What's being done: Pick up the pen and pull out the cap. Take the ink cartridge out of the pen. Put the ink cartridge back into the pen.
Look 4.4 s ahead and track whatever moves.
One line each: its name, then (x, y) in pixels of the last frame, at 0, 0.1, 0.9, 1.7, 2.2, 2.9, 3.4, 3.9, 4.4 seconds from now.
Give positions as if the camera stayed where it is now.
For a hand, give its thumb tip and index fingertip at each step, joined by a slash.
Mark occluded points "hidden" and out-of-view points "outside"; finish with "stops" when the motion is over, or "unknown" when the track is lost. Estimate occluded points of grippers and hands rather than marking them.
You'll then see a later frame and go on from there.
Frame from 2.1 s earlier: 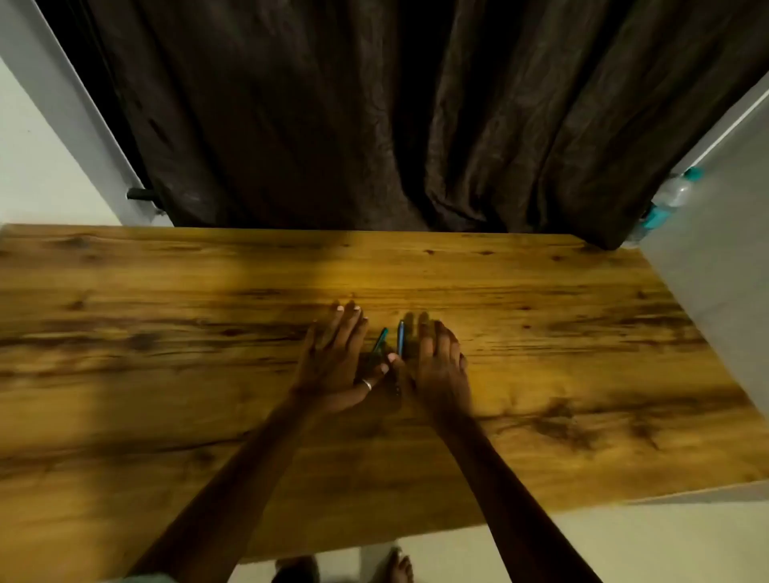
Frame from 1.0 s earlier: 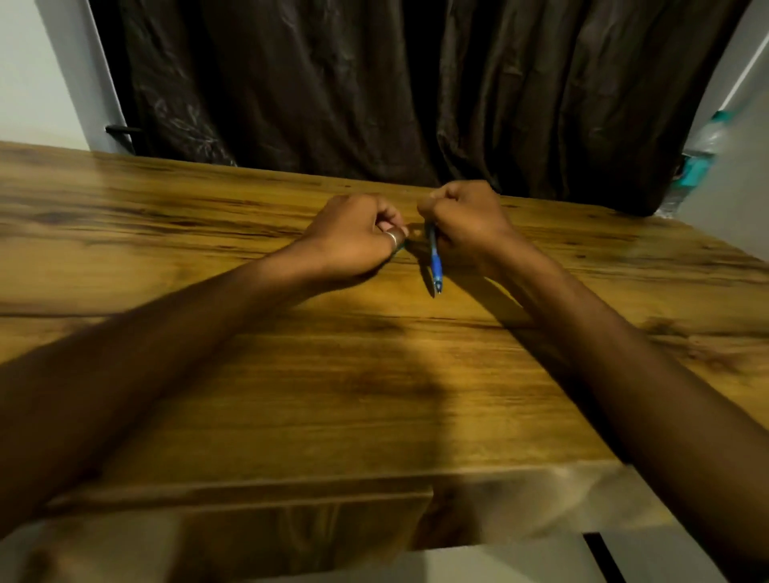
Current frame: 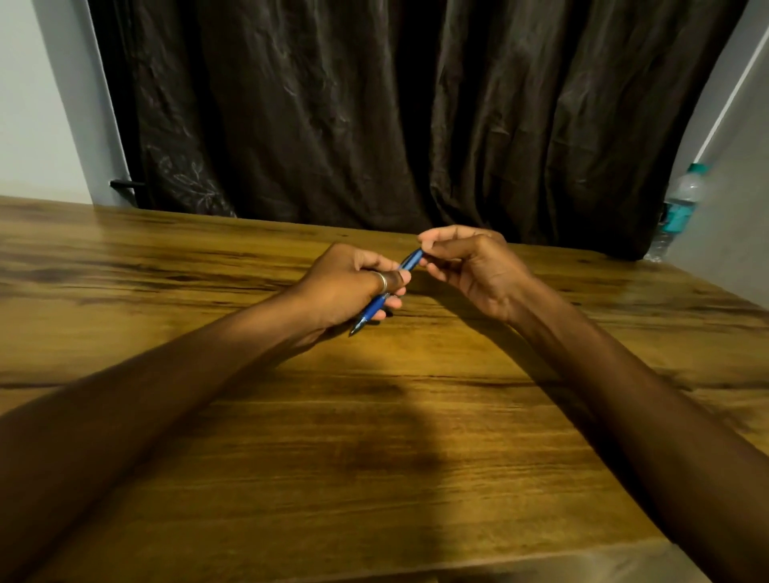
blue mechanical pen: (387, 292) (385, 288) (370, 274) (370, 273) (379, 278) (376, 273) (376, 273) (373, 271) (379, 273)
small translucent pen cap: (422, 250) (422, 250) (423, 272) (421, 301) stops
tiny white eraser plug: hidden hidden (405, 246) (403, 247) (418, 254) (429, 270) (434, 316) stops
left hand: (404, 275)/(408, 274) (401, 275)/(406, 272) (380, 269)/(387, 269) (381, 269)/(385, 267) (390, 277)/(395, 276) (386, 273)/(390, 273) (385, 273)/(391, 272) (380, 269)/(387, 268) (403, 287)/(379, 290)
right hand: (425, 252)/(420, 239) (426, 254)/(421, 241) (426, 279)/(420, 270) (420, 312)/(411, 296) (422, 259)/(417, 248) (436, 271)/(432, 257) (438, 314)/(433, 299) (435, 299)/(433, 292) (412, 254)/(415, 261)

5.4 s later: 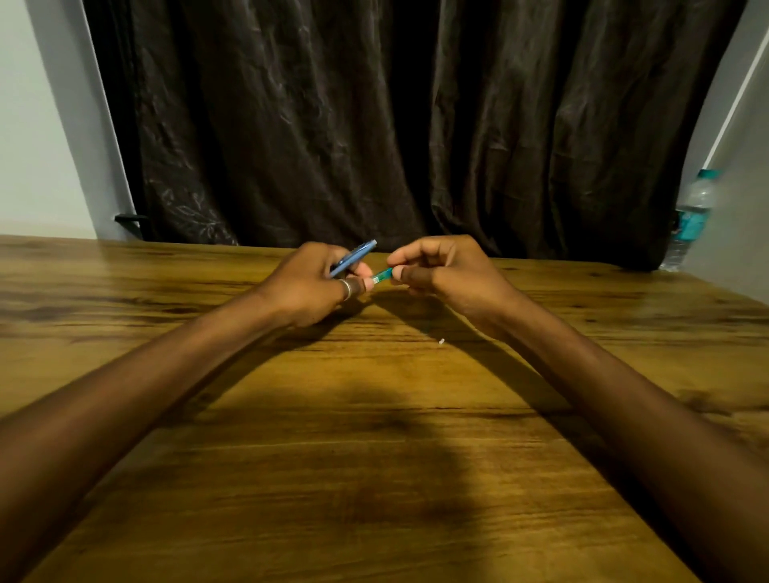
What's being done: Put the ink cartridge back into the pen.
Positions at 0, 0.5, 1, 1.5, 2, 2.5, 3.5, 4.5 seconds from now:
blue mechanical pen: (340, 267) (345, 263) (329, 252) (325, 251) (335, 261) (317, 232) (321, 239) (330, 273)
green refill case with white label: (371, 282) (378, 270) (357, 264) (353, 262) (365, 273) (354, 254) (365, 262) (355, 295)
small green case cap: (390, 273) (396, 263) (419, 253) (380, 321) stops
left hand: (371, 283)/(375, 277) (383, 272)/(376, 281) (365, 260)/(350, 275) (359, 259)/(349, 271) (370, 273)/(362, 283) (360, 242)/(350, 248) (362, 257)/(357, 261) (364, 296)/(357, 299)
right hand: (400, 276)/(391, 265) (402, 268)/(398, 253) (421, 258)/(420, 244) (384, 320)/(372, 281) (394, 269)/(384, 255) (376, 292)/(366, 277) (396, 273)/(392, 261) (412, 263)/(412, 251)

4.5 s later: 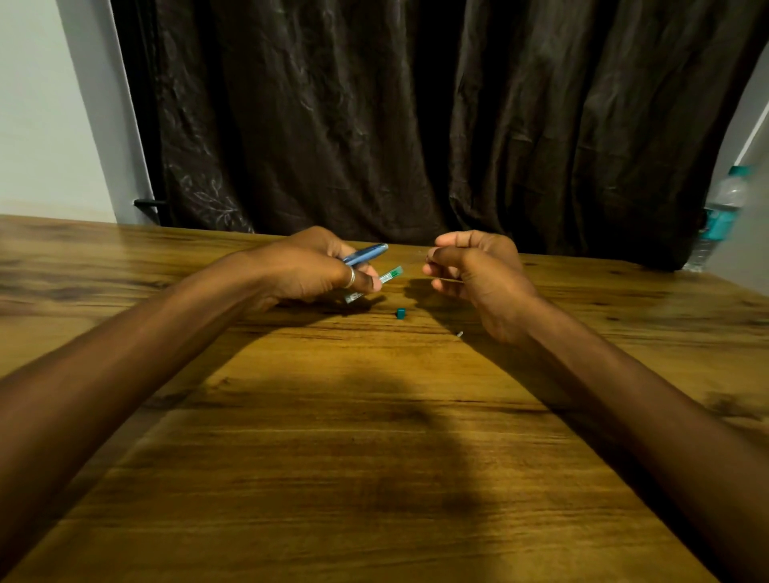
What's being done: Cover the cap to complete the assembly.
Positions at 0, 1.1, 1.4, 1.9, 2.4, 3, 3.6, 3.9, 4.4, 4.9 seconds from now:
blue mechanical pen: (351, 261) (358, 295) (373, 260) (369, 264) (371, 265) (372, 268) (359, 294) (359, 297) (358, 268) (357, 260)
green refill case with white label: (376, 284) (382, 324) (373, 322) (373, 322) (373, 322) (373, 322) (383, 322) (384, 321) (386, 280) (385, 273)
small green case cap: (400, 313) (400, 313) (400, 313) (400, 313) (400, 313) (400, 313) (400, 313) (402, 314) (409, 265) (406, 259)
thin refill lead: (421, 258) (426, 255) (427, 249) (419, 241) (413, 244) hidden hidden hidden hidden hidden
left hand: (384, 285)/(376, 288) (397, 316)/(383, 310) (378, 254)/(396, 251) (378, 254)/(401, 247) (384, 258)/(405, 251) (385, 258)/(395, 267) (389, 316)/(379, 311) (386, 325)/(381, 318) (388, 284)/(391, 280) (387, 274)/(391, 270)
right hand: (433, 253)/(433, 242) (452, 244)/(456, 229) (460, 239)/(462, 225) (446, 231)/(454, 216) (435, 236)/(441, 220) (422, 255)/(422, 246) (410, 300)/(393, 297) (405, 313)/(388, 308) (414, 269)/(410, 256) (411, 268)/(405, 251)

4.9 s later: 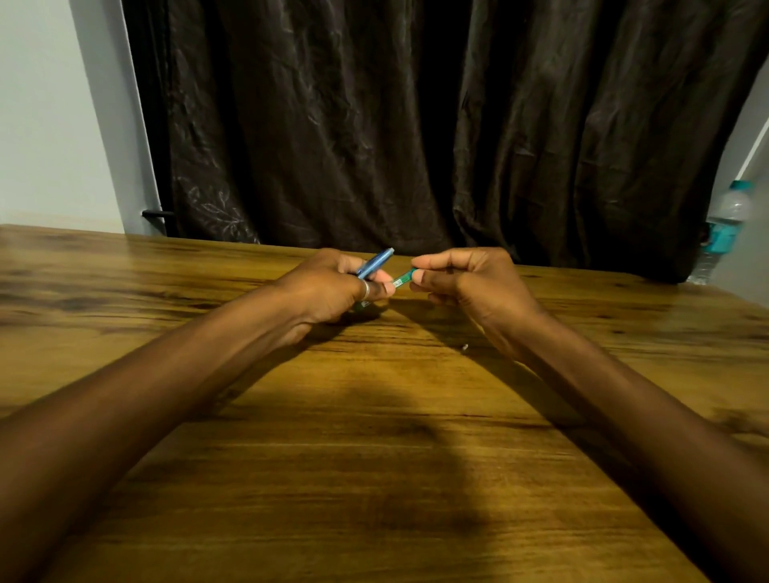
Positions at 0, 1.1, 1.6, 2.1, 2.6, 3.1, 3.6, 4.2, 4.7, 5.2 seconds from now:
blue mechanical pen: (363, 273) (372, 310) (386, 279) (396, 285) (397, 288) (397, 288) (397, 292) (395, 293) (390, 295) (396, 292)
green refill case with white label: (390, 286) (393, 324) (383, 329) stops
small translucent pen cap: (450, 330) (450, 330) (450, 330) hidden hidden hidden hidden hidden (448, 326) (437, 272)
tiny white eraser plug: (465, 347) (465, 347) (465, 348) (438, 278) (429, 274) (428, 275) stops
small green case cap: (412, 273) (404, 321) stops
left hand: (392, 287)/(396, 283) (399, 321)/(387, 323) (396, 269)/(391, 293) (402, 279)/(423, 267) (401, 277)/(426, 266) (402, 278)/(423, 268) (401, 286)/(417, 264) (398, 288)/(414, 267) (397, 289)/(412, 270) (401, 282)/(421, 276)
right hand: (416, 281)/(411, 264) (453, 310)/(453, 307) (467, 349)/(462, 345) (444, 288)/(439, 278) (436, 280)/(435, 263) (434, 277)/(436, 257) (432, 285)/(434, 263) (430, 287)/(433, 262) (447, 338)/(436, 326) (445, 278)/(438, 268)

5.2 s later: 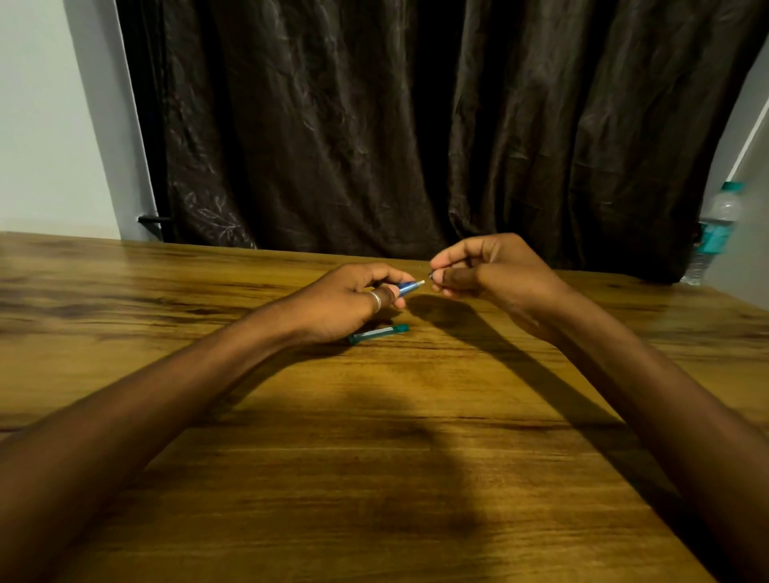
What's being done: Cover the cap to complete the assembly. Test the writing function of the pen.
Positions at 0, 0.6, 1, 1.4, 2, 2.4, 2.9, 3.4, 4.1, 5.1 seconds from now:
blue mechanical pen: (392, 296) (393, 293) (397, 288) (410, 279) (465, 288) (476, 291) (476, 293) stops
small translucent pen cap: (433, 275) (424, 280) (422, 274) (449, 244) (477, 238) (497, 234) (497, 236) stops
left hand: (397, 286)/(416, 279) (396, 285)/(416, 277) (399, 282)/(409, 269) (409, 289)/(418, 296) (449, 288)/(466, 335) (433, 266)/(474, 344) (433, 269)/(477, 344) (434, 270)/(477, 343) (437, 271)/(476, 342) (456, 299)/(483, 344)
right hand: (440, 281)/(434, 271) (432, 286)/(425, 275) (425, 278)/(418, 266) (449, 244)/(443, 236) (490, 216)/(470, 237) (495, 227)/(482, 240) (494, 231)/(476, 239) (489, 231)/(473, 240) (491, 231)/(469, 238) (491, 232)/(467, 237)

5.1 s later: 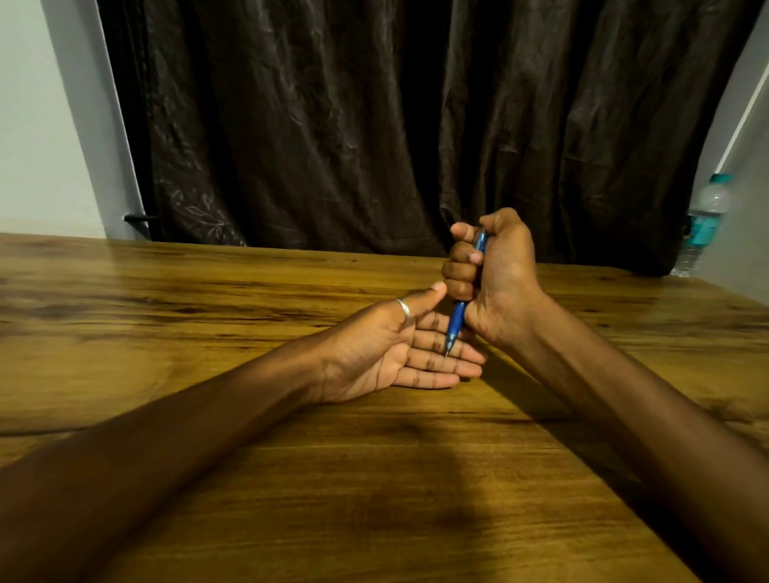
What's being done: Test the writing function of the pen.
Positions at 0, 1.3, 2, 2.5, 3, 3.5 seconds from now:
blue mechanical pen: (465, 291) (465, 290) (412, 253) (423, 278) (431, 334) (430, 343)
green refill case with white label: (360, 329) (360, 329) (360, 329) (360, 329) (387, 340) (396, 345)
small translucent pen cap: (483, 234) (483, 234) (428, 199) (425, 232) (419, 305) (416, 313)
left hand: (445, 293)/(472, 339) (460, 332)/(470, 330) (400, 280)/(412, 280) (372, 310)/(377, 312) (386, 325)/(391, 329) (401, 333)/(405, 325)
right hand: (480, 225)/(455, 231) (481, 223)/(457, 230) (420, 242)/(413, 238) (424, 261)/(419, 266) (411, 324)/(429, 328) (410, 334)/(431, 334)

